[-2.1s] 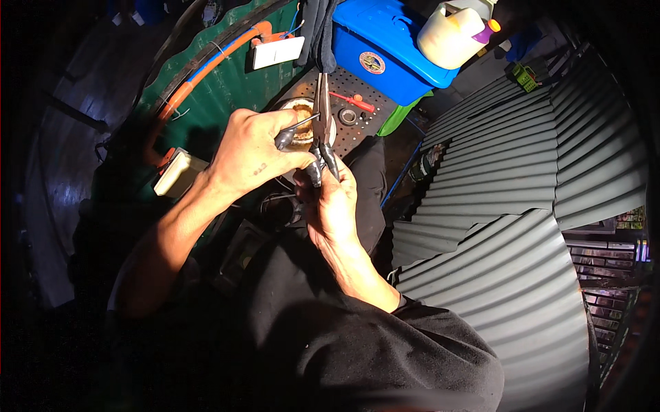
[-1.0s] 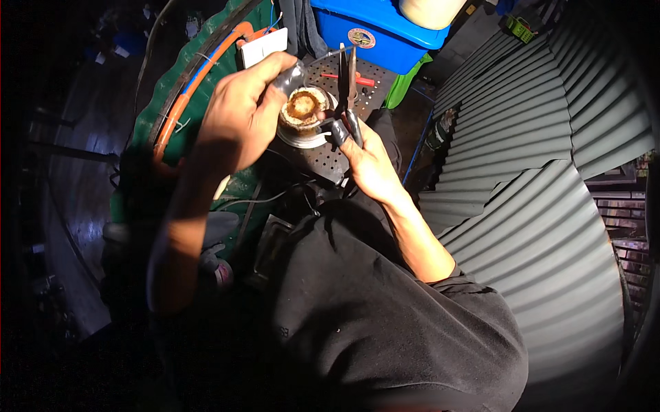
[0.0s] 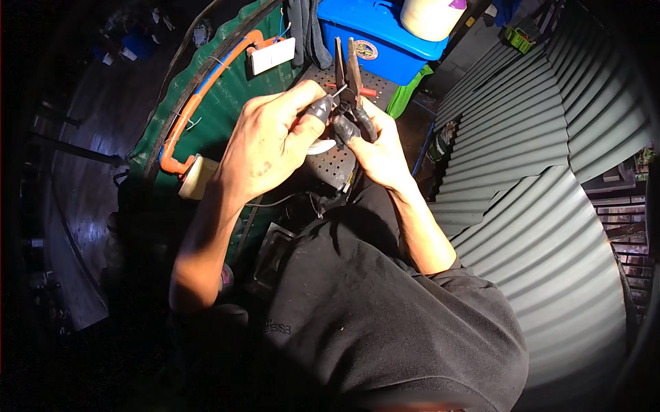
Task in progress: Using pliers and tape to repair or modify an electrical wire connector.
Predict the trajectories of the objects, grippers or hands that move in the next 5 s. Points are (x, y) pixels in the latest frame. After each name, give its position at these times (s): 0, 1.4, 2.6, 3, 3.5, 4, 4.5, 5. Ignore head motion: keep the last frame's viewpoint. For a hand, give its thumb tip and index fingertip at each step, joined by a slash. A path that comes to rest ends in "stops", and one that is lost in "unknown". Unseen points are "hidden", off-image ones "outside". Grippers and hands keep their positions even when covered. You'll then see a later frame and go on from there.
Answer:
rusty long-nose pliers: (351, 97) (302, 112) (344, 142) (335, 148) (338, 153) (339, 145) stops
short stiff piece of wire: (334, 95) (284, 146) (316, 160) (313, 141) (312, 145) (313, 139) (314, 129) (311, 139)
left hand: (322, 111)/(319, 112) (263, 113)/(300, 139) (309, 154)/(316, 168) (306, 175)/(305, 144) (304, 188)/(304, 145) (313, 188)/(305, 146) (312, 177)/(306, 131) (317, 181)/(301, 146)
right hand: (333, 129)/(333, 115) (299, 96)/(293, 58) (339, 152)/(349, 120) (331, 180)/(316, 162) (342, 179)/(326, 174) (338, 179)/(323, 163) (340, 171)/(328, 163) (333, 183)/(326, 168)

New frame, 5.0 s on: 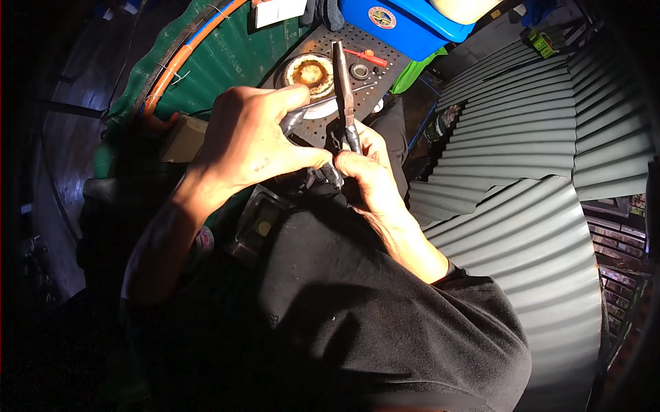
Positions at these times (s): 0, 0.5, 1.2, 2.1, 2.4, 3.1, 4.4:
rusty long-nose pliers: (346, 111) (341, 91) (372, 108) (379, 105) (344, 88) (454, 159) (356, 89)
short stiff piece of wire: (313, 104) (319, 69) (340, 93) (346, 94) (307, 79) (350, 34) (312, 38)
left hand: (315, 154)/(301, 112) (313, 114)/(313, 75) (327, 144)/(327, 91) (336, 145)/(315, 107) (306, 121)/(290, 85) (295, 65)/(299, 57) (276, 85)/(278, 62)
right hand: (333, 158)/(327, 140) (323, 119)/(308, 116) (338, 164)/(342, 138) (351, 152)/(348, 124) (326, 133)/(320, 90) (448, 168)/(457, 168) (352, 124)/(347, 99)

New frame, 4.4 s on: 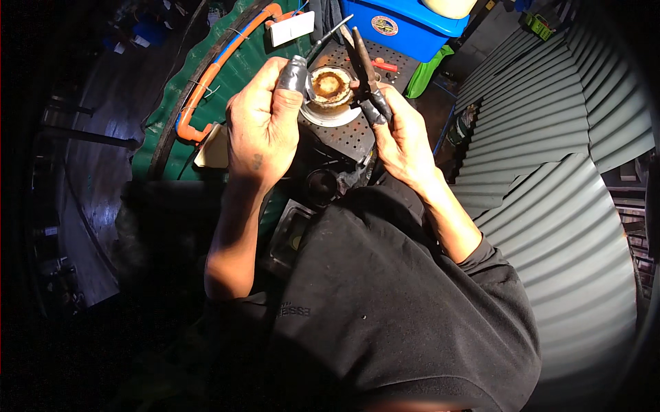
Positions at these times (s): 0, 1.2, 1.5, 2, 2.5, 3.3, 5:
rusty long-nose pliers: (367, 82) (365, 69) (366, 78) (360, 76) (355, 72) (322, 61) (349, 74)
short stiff piece of wire: (323, 40) (354, 62) (353, 71) (350, 67) (348, 62) (322, 43) (328, 68)
left hand: (300, 78)/(298, 63) (344, 85)/(335, 81) (343, 90)/(339, 84) (339, 89)/(331, 89) (332, 83)/(326, 85) (288, 56)/(283, 90) (306, 88)/(306, 76)
right hand: (369, 113)/(361, 92) (364, 112)/(354, 79) (362, 109)/(348, 87) (346, 110)/(337, 100) (336, 113)/(352, 121) (327, 63)/(314, 49) (353, 104)/(342, 100)

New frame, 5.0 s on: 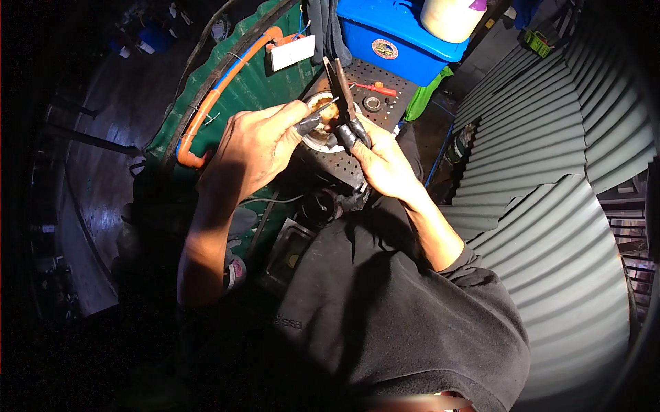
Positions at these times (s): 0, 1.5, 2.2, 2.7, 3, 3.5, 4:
rusty long-nose pliers: (345, 108) (347, 97) (480, 190) (450, 235) (482, 172) (492, 121) (420, 102)
short stiff piece of wire: (324, 106) (327, 103) (296, 82) (297, 55) (287, 58) (327, 62) (336, 128)
left hand: (302, 126)/(302, 114) (334, 136)/(320, 124) (309, 117)/(284, 122) (290, 79)/(300, 80) (275, 81)/(288, 90) (293, 92)/(313, 100) (323, 142)/(334, 140)
right hand: (348, 139)/(338, 135) (337, 126)/(333, 119) (471, 192)/(466, 198) (438, 243)/(444, 243) (478, 185)/(480, 181) (496, 149)/(498, 124) (439, 125)/(439, 95)

